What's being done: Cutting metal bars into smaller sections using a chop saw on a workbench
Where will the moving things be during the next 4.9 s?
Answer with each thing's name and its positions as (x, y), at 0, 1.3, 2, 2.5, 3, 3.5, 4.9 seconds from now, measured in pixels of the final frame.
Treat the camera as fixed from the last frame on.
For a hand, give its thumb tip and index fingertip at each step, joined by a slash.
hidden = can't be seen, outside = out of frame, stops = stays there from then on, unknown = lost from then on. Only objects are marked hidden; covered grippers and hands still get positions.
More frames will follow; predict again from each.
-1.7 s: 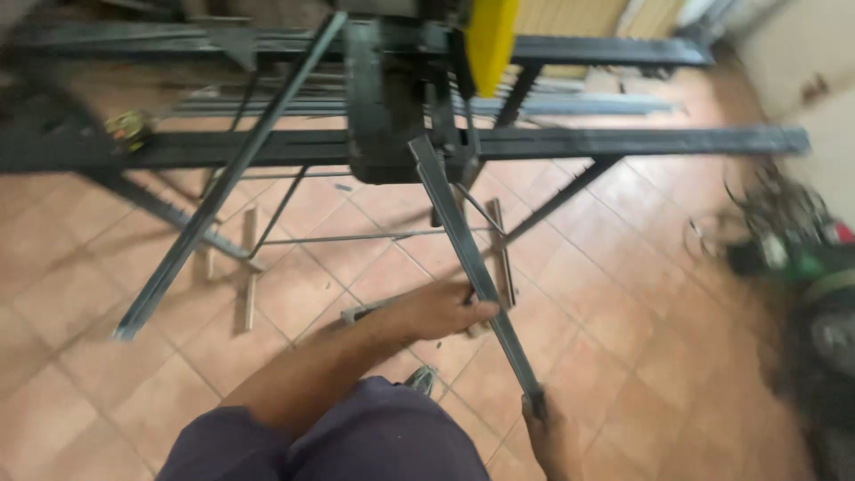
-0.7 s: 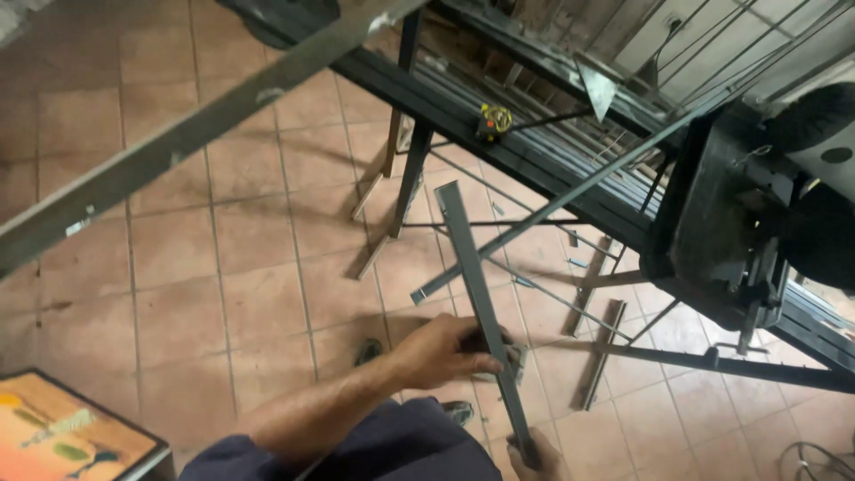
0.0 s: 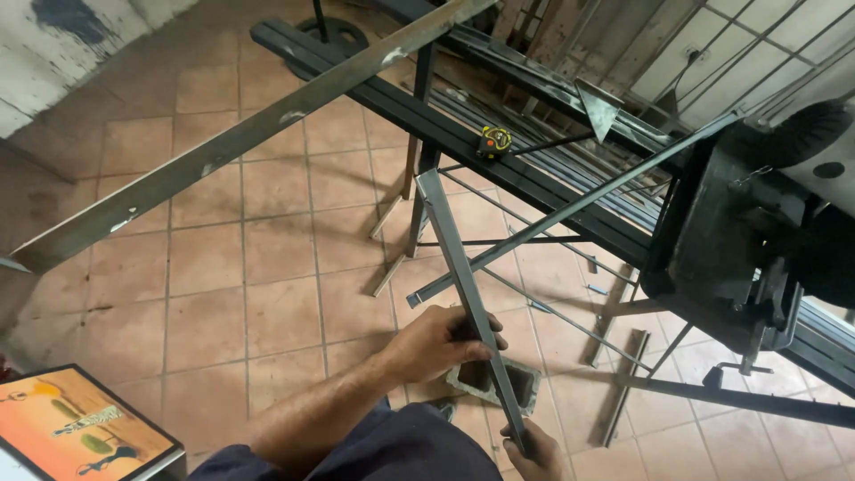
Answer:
dark steel angle bar: (477, 310) (606, 383) outside outside outside outside (756, 475)
left hand: (493, 352)/(497, 334) (649, 368)/(658, 371) (805, 418)/(797, 436) (798, 391)/(799, 418) (796, 386)/(798, 412) (811, 389)/(800, 406) (815, 382)/(799, 403)
right hand: (508, 442)/(506, 436) outside outside outside outside outside outside

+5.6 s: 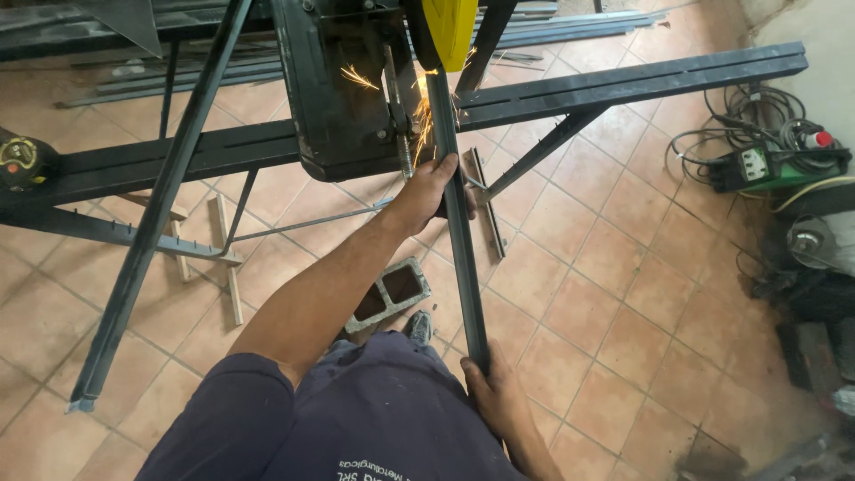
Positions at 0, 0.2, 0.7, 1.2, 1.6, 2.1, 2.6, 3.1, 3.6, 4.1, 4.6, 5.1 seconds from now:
dark steel angle bar: (465, 267) (465, 267) (464, 262) (466, 287) (258, 282) outside outside outside (105, 177) stops
dark steel angle bar: (176, 163) (176, 163) (176, 163) (176, 163) (176, 163) (176, 163) (176, 163) (202, 125) (320, 182) (453, 293) (461, 283) (468, 266)
left hand: (455, 153)/(463, 181) (456, 154)/(464, 184) (453, 148)/(464, 178) (454, 209)/(458, 225) (400, 372)/(393, 327) outside outside outside (192, 232)/(233, 211) (447, 337)/(458, 336) (454, 278)/(478, 299) (462, 258)/(481, 275)
right hand: (467, 362)/(471, 361) (468, 363)/(473, 365) (467, 356)/(470, 350) (480, 391)/(474, 366) (418, 352)/(429, 315) (131, 389)/(104, 389) (140, 311)/(157, 296) (165, 264)/(175, 267) (356, 373)/(362, 375) (472, 480)/(468, 479) (489, 470)/(481, 477) (502, 448)/(494, 452)

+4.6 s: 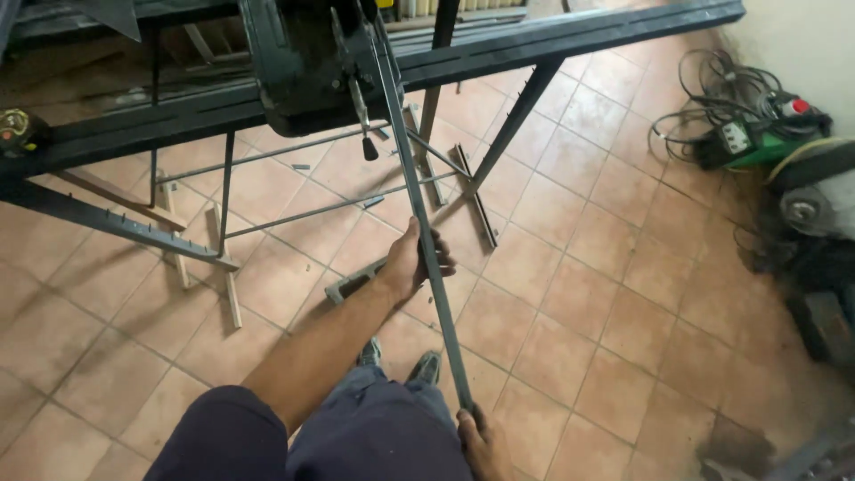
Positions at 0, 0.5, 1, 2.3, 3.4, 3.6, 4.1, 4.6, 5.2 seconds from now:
dark steel angle bar: (423, 227) (429, 211) stops
left hand: (412, 215)/(437, 234) (419, 198)/(440, 215) stops
right hand: (462, 409)/(456, 419) (473, 386)/(467, 392) (473, 382)/(470, 392) (468, 380)/(463, 387) (465, 378)/(461, 384) (465, 378)/(462, 386) (465, 377)/(461, 383) (464, 377)/(468, 392) (465, 374)/(463, 384)

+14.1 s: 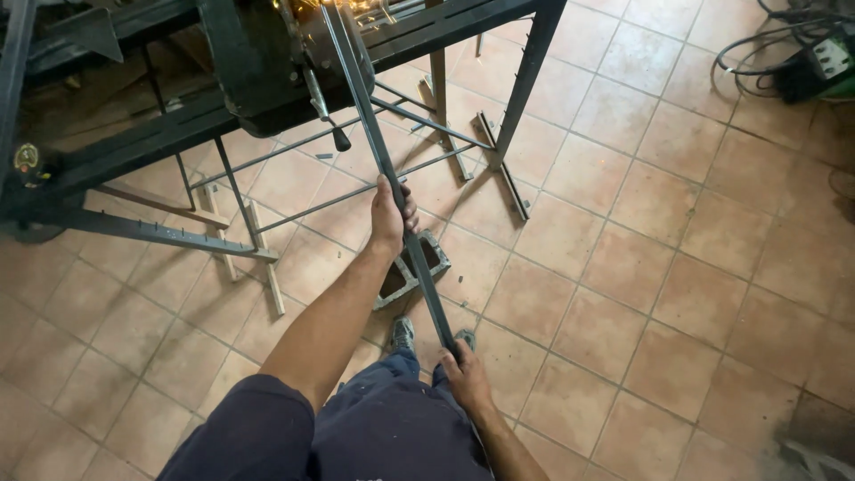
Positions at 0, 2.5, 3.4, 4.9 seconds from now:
dark steel angle bar: (395, 191) (454, 205) (407, 211) (391, 202)
left hand: (381, 177)/(405, 194) (386, 162)/(421, 194) (357, 155)/(389, 192) (360, 154)/(388, 193)
right hand: (443, 352)/(445, 357) (618, 439)/(627, 451) (477, 415)/(505, 399) (450, 393)/(478, 376)

